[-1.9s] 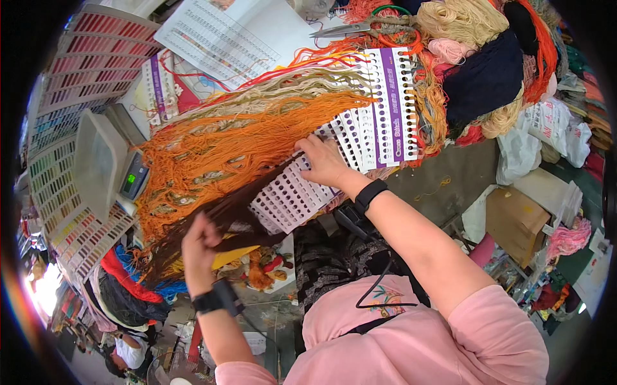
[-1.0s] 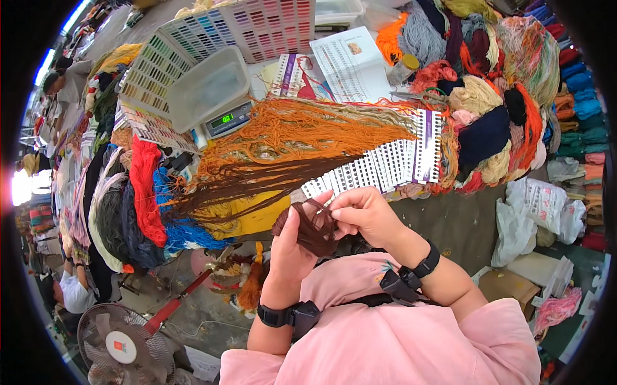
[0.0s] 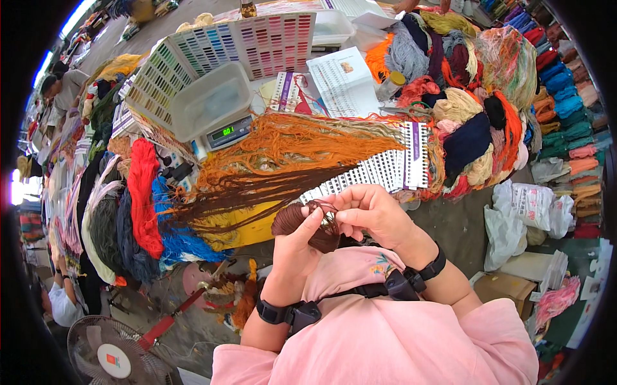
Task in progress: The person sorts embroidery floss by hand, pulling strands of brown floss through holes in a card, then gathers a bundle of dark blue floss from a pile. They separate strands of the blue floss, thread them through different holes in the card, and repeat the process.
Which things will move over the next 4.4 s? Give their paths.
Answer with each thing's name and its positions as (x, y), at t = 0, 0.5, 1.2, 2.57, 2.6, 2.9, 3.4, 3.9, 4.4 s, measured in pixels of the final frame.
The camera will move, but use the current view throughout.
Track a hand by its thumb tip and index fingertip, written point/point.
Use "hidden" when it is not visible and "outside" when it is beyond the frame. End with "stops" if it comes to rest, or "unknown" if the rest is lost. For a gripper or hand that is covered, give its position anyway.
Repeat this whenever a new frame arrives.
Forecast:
dark brown floss bundle: (305, 225) (307, 225) (311, 225) (336, 183) (337, 183) (339, 181) (342, 170) (255, 212) (319, 209)
left hand: (317, 211)/(326, 201) (317, 211)/(326, 203) (321, 208)/(333, 198) (362, 179)/(361, 183) (362, 179)/(361, 183) (363, 174)/(364, 176) (355, 166)/(357, 165) (222, 184)/(226, 186) (311, 189)/(328, 185)
right hand: (342, 213)/(334, 213) (342, 217)/(340, 219) (337, 208)/(332, 211) (371, 175)/(372, 168) (371, 176)/(372, 168) (369, 184)/(368, 168) (372, 176)/(369, 169) (360, 177)/(362, 165) (347, 194)/(348, 195)

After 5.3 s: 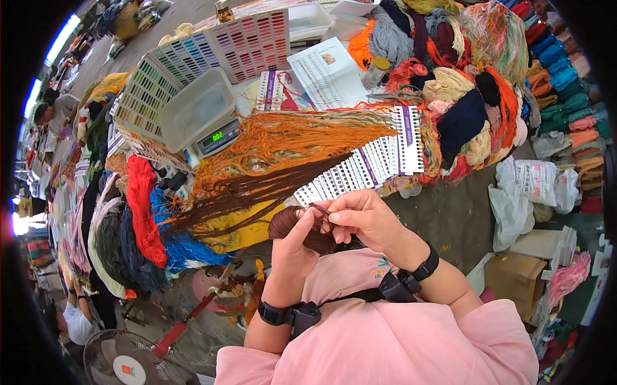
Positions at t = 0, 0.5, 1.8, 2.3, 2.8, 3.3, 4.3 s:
dark brown floss bundle: (301, 228) (290, 231) (308, 224) (251, 231) (335, 173) (337, 166) (264, 202)
brown floss strand: hidden hidden (355, 190) (398, 159) (416, 146) (415, 148) hidden
left hand: (308, 215)/(319, 210) (300, 217)/(305, 214) (287, 202)/(288, 207) (255, 212)/(260, 208) (359, 168)/(358, 171) (358, 164)/(359, 166) (241, 176)/(245, 179)
right hand: (336, 215)/(329, 220) (322, 219)/(314, 224) (385, 179)/(382, 178) (471, 127)/(467, 127) (368, 159)/(371, 156) (368, 164)/(367, 154) (358, 170)/(358, 152)

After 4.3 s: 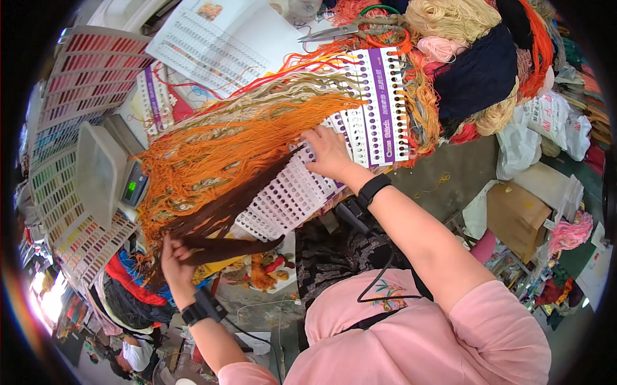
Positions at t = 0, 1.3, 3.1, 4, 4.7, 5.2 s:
dark brown floss bundle: (207, 250) (225, 356) (208, 292) (283, 163) (281, 165) (229, 282)
brown floss strand: hidden hidden (512, 123) (398, 117) (384, 124) hidden
left hand: (172, 234)/(178, 235) (222, 350)/(231, 351) (185, 291)/(188, 288) (315, 148)/(318, 148) (297, 157)/(298, 158) (196, 266)/(210, 254)
right hand: (312, 162)/(308, 136) (246, 362)/(241, 359) (543, 119)/(542, 123) (329, 159)/(322, 140) (322, 149)/(316, 134) (321, 165)/(316, 148)

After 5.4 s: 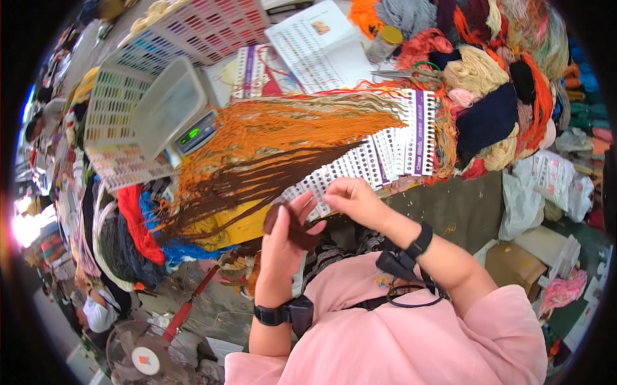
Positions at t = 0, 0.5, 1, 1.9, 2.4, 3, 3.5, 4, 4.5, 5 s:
dark brown floss bundle: (292, 228) (282, 262) (274, 280) (279, 275) (294, 261) (234, 234) (332, 159) (341, 154) (342, 148) (262, 187)
brown floss strand: hidden hidden hidden hidden hidden (427, 192) (450, 136) (437, 142) (434, 139) hidden
left hand: (278, 209)/(302, 197) (293, 252)/(306, 240) (280, 268)/(301, 260) (276, 256)/(296, 250) (307, 254)/(312, 248) (206, 234)/(208, 234) (356, 151)/(357, 152) (367, 150)/(367, 152) (354, 143)/(359, 140) (238, 164)/(244, 166)
right hand: (327, 200)/(327, 199) (313, 259)/(305, 260) (313, 273)/(304, 277) (307, 273)/(298, 269) (329, 258)/(328, 258) (516, 176)/(515, 178) (393, 138)/(394, 138) (377, 162)/(376, 144) (381, 153)/(379, 145) (373, 154)/(372, 141)

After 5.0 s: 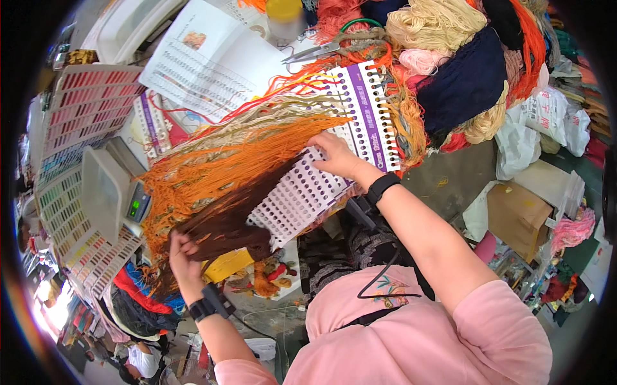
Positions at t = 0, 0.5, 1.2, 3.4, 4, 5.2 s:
dark brown floss bundle: (210, 243) (244, 302) (241, 352) (220, 262) (286, 175) (228, 274)
brown floss strand: hidden hidden hidden (510, 132) (407, 123) hidden
left hand: (180, 230)/(185, 230) (218, 294)/(237, 273) (229, 350)/(247, 334) (206, 246)/(209, 240) (318, 161)/(318, 161) (196, 259)/(205, 252)
right hand: (318, 162)/(313, 146) (276, 257)/(277, 255) (258, 353)/(256, 355) (460, 112)/(453, 113) (327, 163)/(324, 147) (330, 161)/(323, 140)

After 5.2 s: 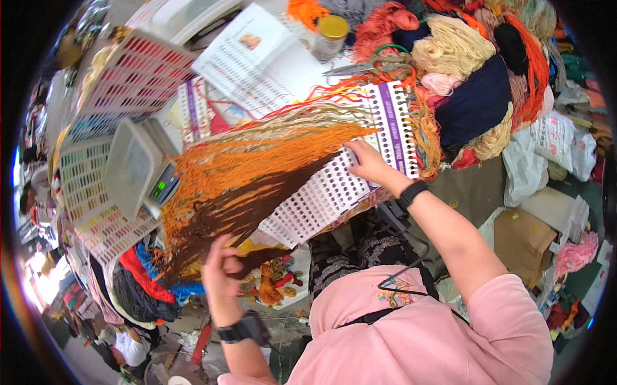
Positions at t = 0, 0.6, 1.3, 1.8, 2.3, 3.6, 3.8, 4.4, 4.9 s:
dark brown floss bundle: (246, 262) (258, 322) (247, 341) (252, 340) (219, 278) (314, 161) (321, 163) (230, 247) (261, 305)
brown floss strand: hidden hidden hidden hidden (423, 193) (430, 135) (425, 138) hidden hidden
left hand: (216, 244)/(226, 238) (257, 314)/(268, 299) (244, 333)/(251, 330) (236, 332)/(255, 318) (191, 292)/(191, 293) (337, 155)/(339, 156) (348, 158)/(353, 154) (220, 235)/(228, 227) (223, 293)/(259, 265)
right hand: (351, 167)/(346, 147) (277, 315)/(275, 318) (267, 348)/(257, 338) (252, 338)/(248, 334) (520, 170)/(519, 173) (359, 162)/(355, 148) (362, 157)/(355, 148) (358, 163)/(354, 144) (281, 301)/(276, 304)

